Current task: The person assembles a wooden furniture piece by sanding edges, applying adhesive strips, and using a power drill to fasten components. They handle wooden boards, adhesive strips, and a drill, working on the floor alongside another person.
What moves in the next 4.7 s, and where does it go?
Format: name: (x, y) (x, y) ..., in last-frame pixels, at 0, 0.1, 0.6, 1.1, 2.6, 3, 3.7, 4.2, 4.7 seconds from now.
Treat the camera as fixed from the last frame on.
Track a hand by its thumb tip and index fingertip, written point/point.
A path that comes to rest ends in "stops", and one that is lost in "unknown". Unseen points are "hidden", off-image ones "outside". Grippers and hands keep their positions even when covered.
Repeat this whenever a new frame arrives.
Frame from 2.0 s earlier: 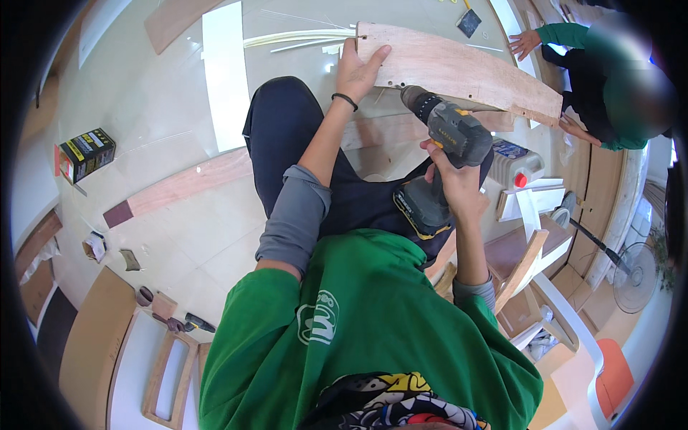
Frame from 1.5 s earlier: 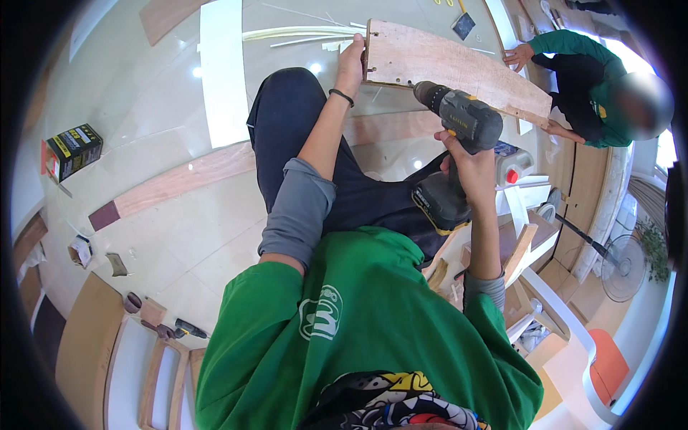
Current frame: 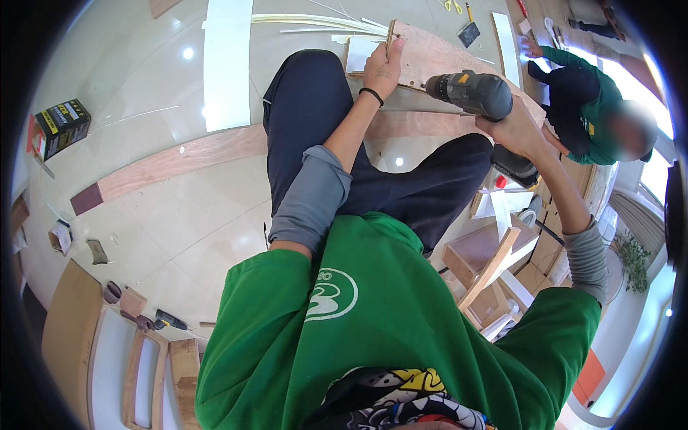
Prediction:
gray and yellow cordless drill: (489, 111) (488, 110) (493, 115) (497, 114) (537, 176) (511, 155) (515, 147) (519, 145) (526, 134)
left hand: (400, 40)/(395, 55) (400, 40)/(394, 54) (419, 94)/(426, 69) (425, 92)/(424, 83) (420, 79)/(410, 78) (474, 53)/(470, 43) (478, 66)/(458, 56) stops
right hand: (480, 120)/(479, 104) (480, 122)/(480, 109) (482, 123)/(481, 108) (483, 122)/(483, 109) (528, 174)/(525, 164) (504, 154)/(502, 151) (505, 150)/(505, 143) (512, 154)/(510, 143) (520, 144)/(517, 128)

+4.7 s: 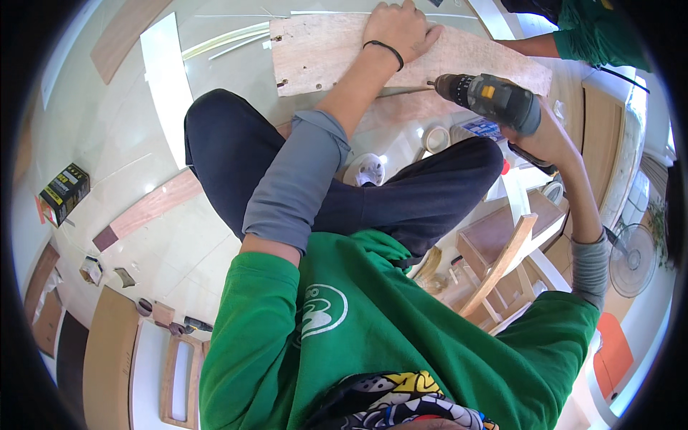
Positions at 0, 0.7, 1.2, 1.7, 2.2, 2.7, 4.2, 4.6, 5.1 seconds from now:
gray and yellow cordless drill: (511, 113) (498, 133) (505, 132) (509, 134) (513, 139) (517, 142) (531, 148) (542, 140) (553, 133)
left hand: (437, 31)/(410, 25) (432, 29)/(410, 21) (430, 21)/(433, 4) (430, 90)/(432, 75) (433, 84)/(430, 78) (438, 88)/(432, 83) (462, 21)/(442, 22) (466, 22)/(443, 21) (471, 28)/(441, 28)
right hand: (503, 129)/(497, 105) (483, 137)/(485, 126) (487, 138)/(489, 130) (491, 140)/(492, 134) (496, 144)/(498, 137) (502, 145)/(500, 138) (522, 146)/(521, 142) (534, 145)/(535, 137) (541, 136)/(540, 126)

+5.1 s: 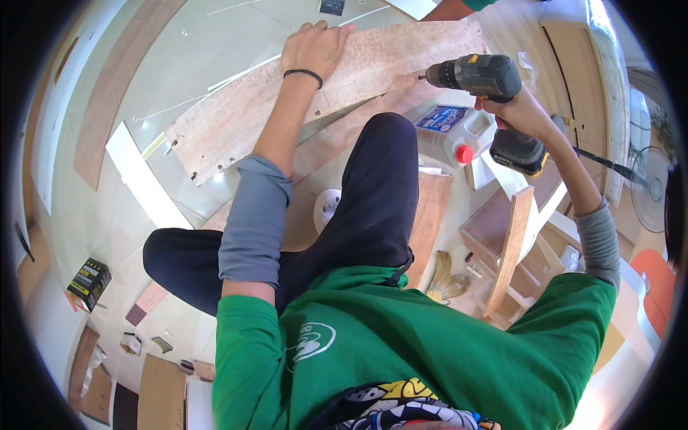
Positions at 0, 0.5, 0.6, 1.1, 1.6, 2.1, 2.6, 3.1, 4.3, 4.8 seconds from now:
gray and yellow cordless drill: (496, 95) (495, 106) (497, 103) (498, 104) (505, 100) (509, 102) (512, 102) (527, 110) (530, 87) (535, 88)
left hand: (351, 28)/(329, 43) (379, 41)/(370, 31) (405, 65)/(404, 44) (424, 90)/(420, 70) (425, 84)/(422, 70) (424, 83)/(422, 71) (424, 84)/(419, 71) (429, 69)/(419, 65) (421, 50)/(405, 56) (476, 75)/(477, 49)
right hand: (481, 105)/(478, 93) (482, 108)/(482, 107) (480, 107)/(480, 104) (481, 107)/(482, 106) (488, 107)/(487, 98) (492, 110)/(493, 99) (495, 111)/(495, 98) (513, 106)/(506, 99) (521, 94)/(518, 83) (525, 90)/(523, 81)

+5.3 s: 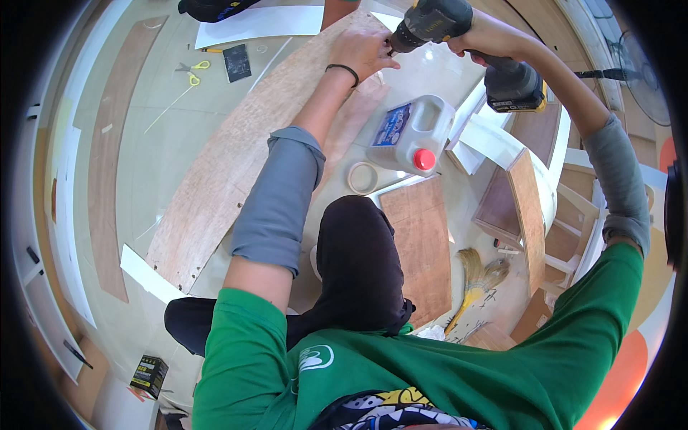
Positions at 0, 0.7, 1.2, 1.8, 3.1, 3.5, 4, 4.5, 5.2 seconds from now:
gray and yellow cordless drill: (468, 41) (473, 38) (474, 37) (485, 40) (432, 244) (356, 229) (363, 225) stops
curved plywood board with screw holes: (260, 118) (260, 118) (260, 118) (260, 118) (260, 118) (260, 118) (260, 118) (229, 133) (232, 135)
left hand: (402, 66)/(389, 43) (402, 65)/(394, 49) (402, 63)/(393, 49) (399, 63)/(393, 51) (394, 46)/(388, 38) (389, 49)/(385, 40) (410, 58)/(408, 48) (321, 216)/(315, 208) (170, 258)/(181, 244)
right hand: (454, 47)/(458, 46) (463, 49)/(463, 45) (468, 48)/(467, 45) (472, 52)/(470, 46) (418, 238)/(426, 226) (346, 238)/(364, 215) (277, 134)/(265, 92) (226, 119)/(251, 86) (226, 106)/(256, 79)

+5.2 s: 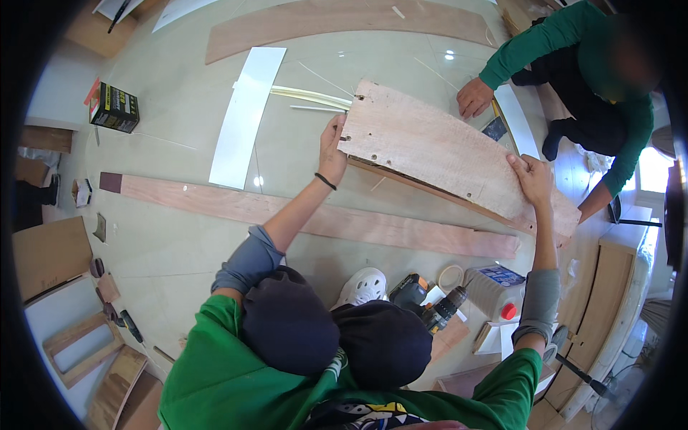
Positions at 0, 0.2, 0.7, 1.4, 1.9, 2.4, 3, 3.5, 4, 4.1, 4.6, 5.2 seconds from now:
curved plywood board with screw holes: (451, 153) (449, 152) (452, 153) (413, 152) (399, 152) (346, 56) (431, 38) (418, 36) outside outside (341, 63) (393, 85)
curved white laminated panel: (425, 186) (425, 186) (425, 186) (425, 186) (425, 186) (425, 186) (425, 186) (425, 186) (425, 186) (425, 186) (425, 186) (424, 166)
bunch of small black screws: hidden hidden hidden (343, 135) (350, 136) (340, 131) (306, 135) (306, 112) (307, 82) (315, 62) hidden hidden
left hand: (336, 116)/(352, 128) (334, 119)/(349, 133) (332, 119)/(345, 135) (340, 122)/(357, 136) (346, 121)/(366, 139) (344, 118)/(362, 137) (304, 129)/(314, 130) (313, 133)/(317, 141) (334, 91)/(321, 74) (349, 78)/(328, 51) (298, 66)/(298, 69) (302, 78)/(303, 89)
right hand: (509, 156)/(522, 169) (505, 153)/(515, 170) (510, 152)/(517, 171) (356, 125)/(367, 122) (365, 129)/(374, 125) (355, 19)/(385, 16) outside outside outside outside (299, 69)/(297, 27) (448, 192)/(446, 180)

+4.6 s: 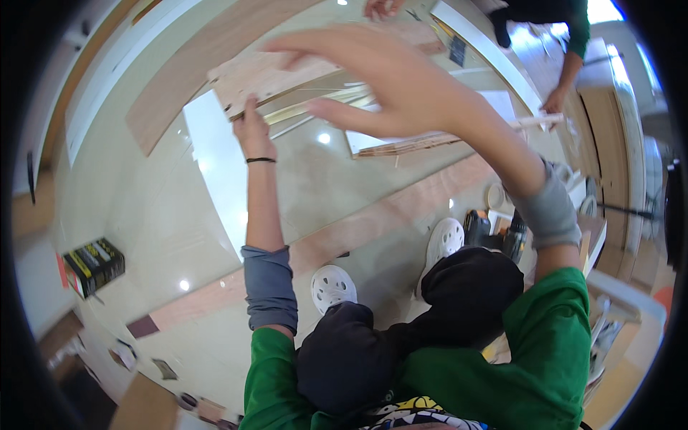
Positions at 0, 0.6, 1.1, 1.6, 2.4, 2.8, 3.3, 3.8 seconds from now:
curved plywood board with screw holes: (296, 67) (347, 60) (337, 113) stops
curved white laminated panel: (430, 134) (442, 127) (527, 99) (591, 411) (428, 360) (366, 354) (402, 348) (343, 309)
left hand: (251, 97)/(251, 99) (253, 105)/(262, 115) (274, 89)/(305, 90) unknown
right hand: (319, 103)/(284, 50) (471, 135)/(464, 125) (590, 141)/(599, 97) unknown

